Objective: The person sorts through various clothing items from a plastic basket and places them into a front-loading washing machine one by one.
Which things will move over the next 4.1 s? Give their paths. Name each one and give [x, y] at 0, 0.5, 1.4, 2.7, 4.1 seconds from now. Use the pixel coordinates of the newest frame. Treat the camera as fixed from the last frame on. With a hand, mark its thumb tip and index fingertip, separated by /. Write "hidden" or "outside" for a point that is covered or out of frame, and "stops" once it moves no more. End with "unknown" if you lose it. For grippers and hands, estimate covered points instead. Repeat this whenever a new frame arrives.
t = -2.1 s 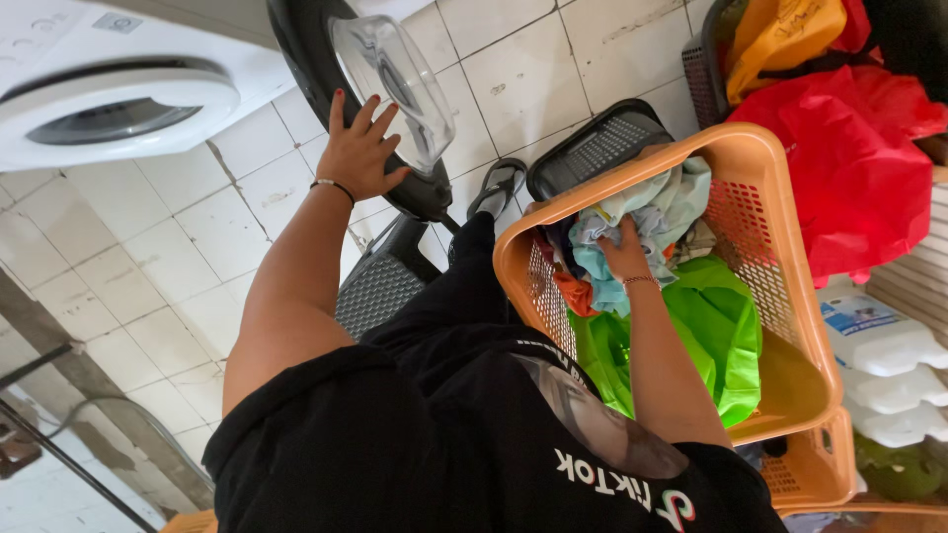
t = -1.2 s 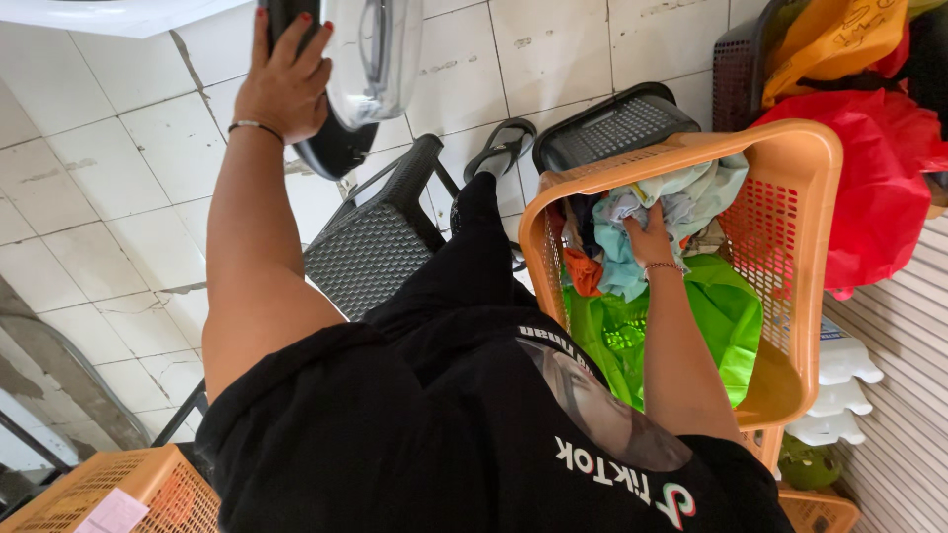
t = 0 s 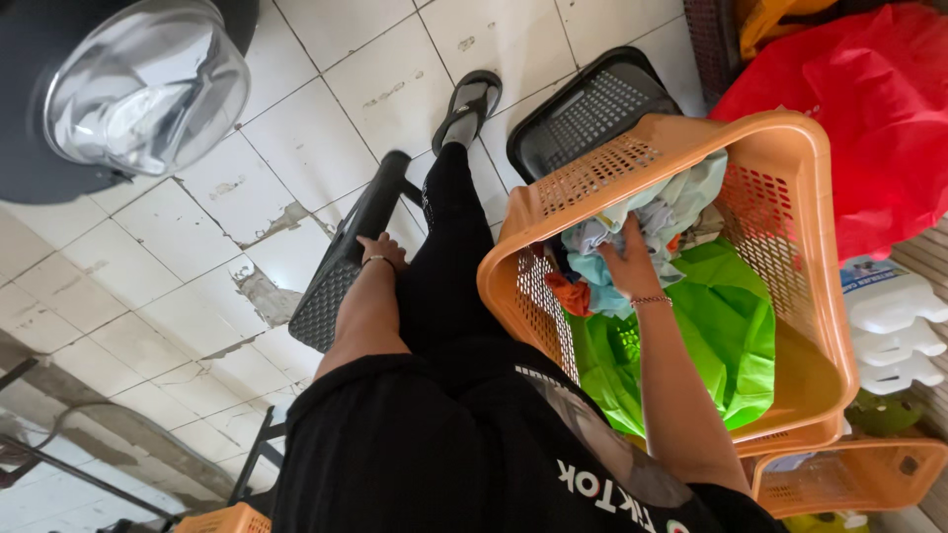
dark woven plastic stool: [344, 274] [397, 169] hidden hidden hidden
pale blue garment: [622, 237] [622, 237] [683, 322] [674, 306] [717, 457]
left hand: [411, 263]/[404, 252] [399, 208]/[393, 200] [585, 249]/[639, 228] [592, 168]/[665, 139] [644, 209]/[659, 202]
right hand: [602, 244]/[626, 205] [586, 262]/[605, 232] [607, 238]/[628, 226] [601, 238]/[629, 215] [725, 393]/[744, 380]

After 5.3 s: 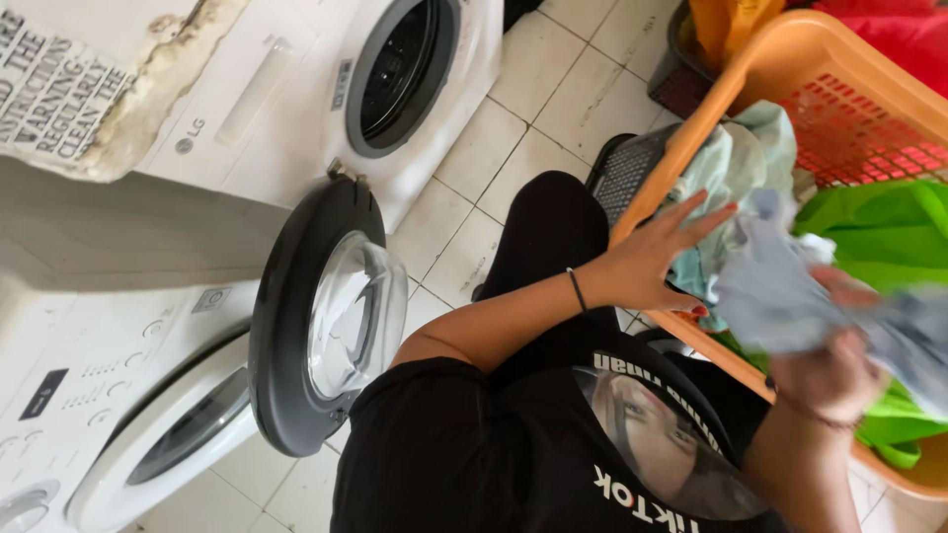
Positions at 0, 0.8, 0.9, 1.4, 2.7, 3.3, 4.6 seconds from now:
pale blue garment: [807, 296] [608, 191] [557, 163] [435, 134] hidden hidden hidden
mint green garment with yellow stripe: [733, 170] [733, 170] [733, 170] [733, 170] [711, 192] [776, 274] [739, 265]
left hand: [699, 309]/[727, 210] [594, 194]/[598, 169] [544, 164]/[541, 151] [434, 137]/[419, 136] [632, 262]/[677, 214] [691, 194]/[699, 191] [742, 244]/[742, 226]
right hand: [839, 344]/[837, 308] [613, 264]/[632, 205] [594, 272]/[606, 207] [579, 271]/[588, 207] [733, 254]/[735, 257] [899, 281]/[884, 289] [767, 271]/[770, 244]

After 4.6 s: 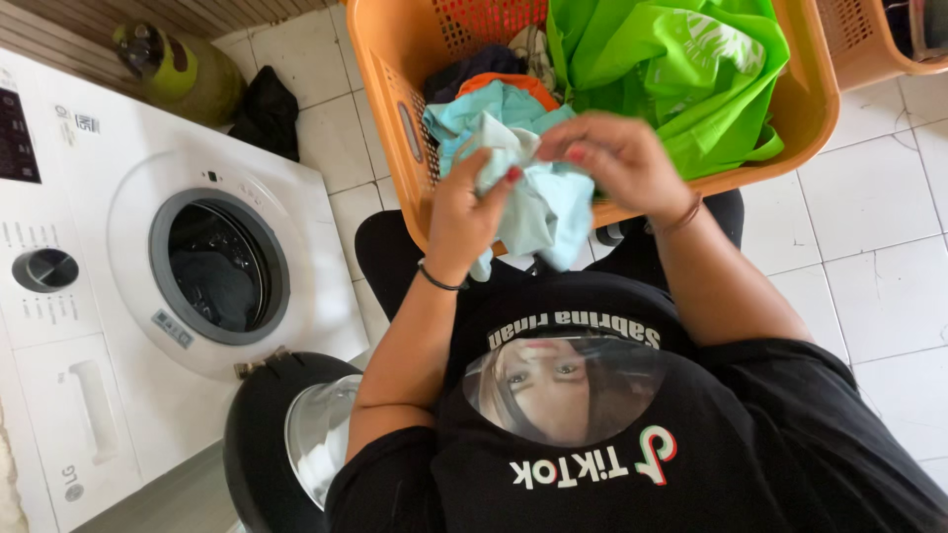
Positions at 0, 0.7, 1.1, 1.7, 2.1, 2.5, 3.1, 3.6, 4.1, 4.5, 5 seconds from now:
mint green garment with yellow stripe: [530, 192] [535, 160] [557, 170] [563, 180] [575, 195] [615, 195] [504, 174] [456, 225] [295, 231] [315, 247] [276, 249]
left hand: [519, 174]/[515, 155] [581, 216]/[554, 137] [547, 213]/[547, 197] [503, 227]/[495, 222] [550, 207]/[557, 197] [561, 236]/[550, 144] [536, 192]/[535, 164] [555, 232]/[535, 151] [356, 224]/[347, 220] [347, 240]/[339, 240] [423, 183]/[409, 149]
right hand: [567, 169]/[545, 150] [591, 170]/[583, 160] [624, 168]/[620, 147] [692, 117]/[673, 83] [587, 236]/[565, 183] [681, 196]/[693, 155] [588, 225]/[601, 142] [574, 192]/[566, 164] [557, 192]/[543, 164] [539, 207]/[521, 188] [542, 211]/[529, 185]

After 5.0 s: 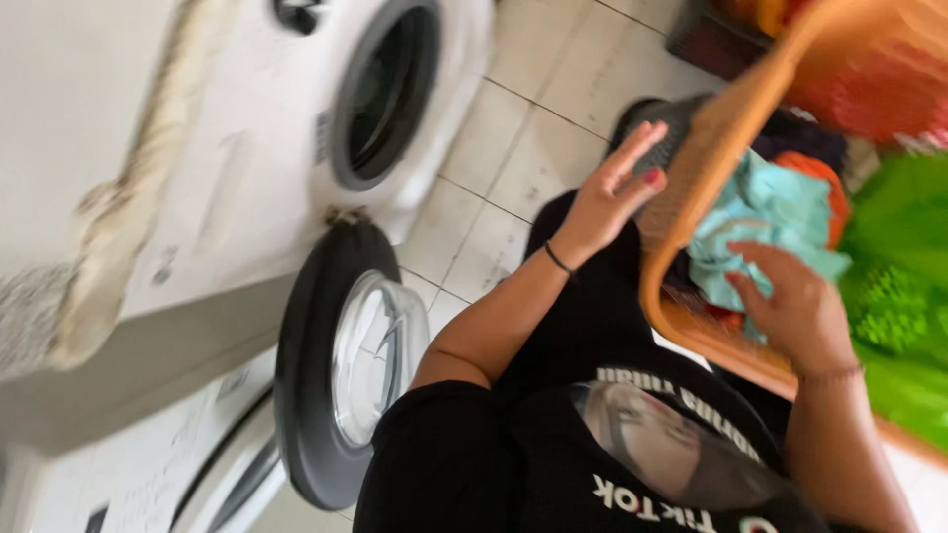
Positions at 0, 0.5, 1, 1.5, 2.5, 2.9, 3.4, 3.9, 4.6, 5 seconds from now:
mint green garment with yellow stripe: [415, 132] [358, 114] stops
turquoise shirt: [767, 230] [728, 236] [818, 261] [787, 221] [792, 169] [797, 191] [822, 193] [829, 201] [818, 205] [906, 280]
left hand: [655, 179]/[653, 130] [676, 274]/[718, 229] [685, 283]/[695, 209] [703, 215]/[707, 192] outside [762, 299]/[790, 259] [768, 258]/[775, 249] [754, 254]/[753, 249] [742, 258]/[753, 254] [597, 182]/[594, 168]
right hand: [734, 279]/[737, 246] [720, 253]/[739, 227] [914, 253]/[904, 246] [818, 229]/[819, 199] [779, 244]/[779, 224] [806, 264]/[786, 261] [785, 282]/[761, 280] [769, 279]/[786, 275] [767, 273]/[791, 254] outside

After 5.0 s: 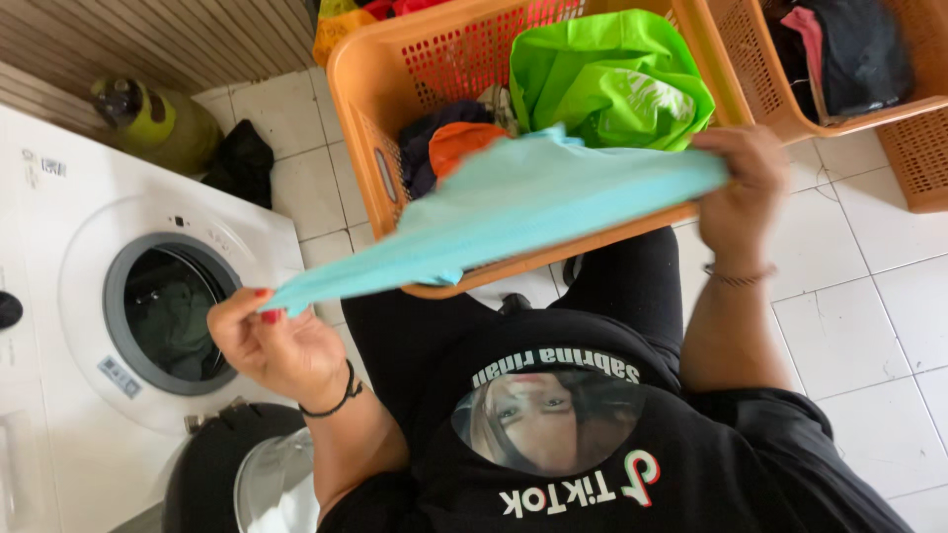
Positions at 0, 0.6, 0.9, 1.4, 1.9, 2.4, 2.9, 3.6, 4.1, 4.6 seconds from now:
turquoise shirt: [511, 204] [592, 135] [485, 193] [499, 215] [608, 313] [497, 253] [399, 324] [187, 336] [216, 330] [203, 322]
left hand: [270, 297]/[261, 291] [286, 243]/[272, 236] [363, 287]/[366, 282] [523, 300]/[536, 287] [532, 278]/[530, 223] [478, 234]/[475, 211] [510, 282]/[453, 219] [290, 278]/[297, 259] [277, 295]/[281, 291] [374, 233]/[359, 198]
right hand: [705, 174]/[696, 152] [816, 65]/[853, 46] [640, 224]/[622, 208] [555, 287]/[528, 250] [612, 305]/[588, 285] [627, 231]/[637, 163] [526, 232]/[518, 203] [489, 336]/[457, 299] [510, 324]/[497, 294] [518, 336]/[502, 310]

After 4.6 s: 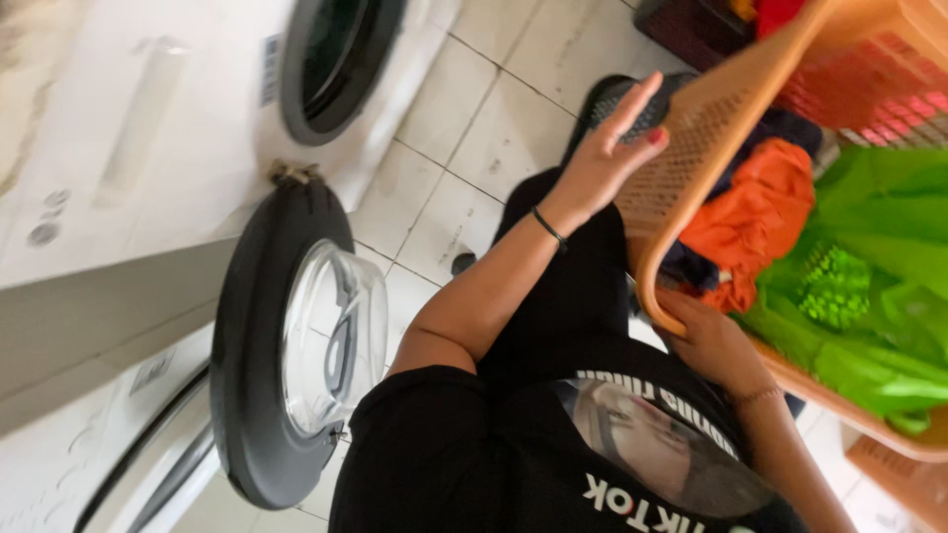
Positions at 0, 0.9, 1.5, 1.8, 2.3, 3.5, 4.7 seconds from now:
turquoise shirt: [406, 72] [543, 52] stops
orange garment: [752, 215] [752, 215] [914, 211] outside [889, 315] [814, 257] [908, 296]
left hand: [660, 137]/[650, 75] [657, 216]/[682, 118] [672, 182]/[672, 86] [724, 233]/[781, 145] [707, 153]/[700, 157] [755, 180]/[751, 174] [771, 259]/[822, 230]
right hand: [654, 327]/[652, 291] [699, 276]/[682, 243] outside outside outside [798, 276]/[819, 242] [861, 298]/[917, 262]

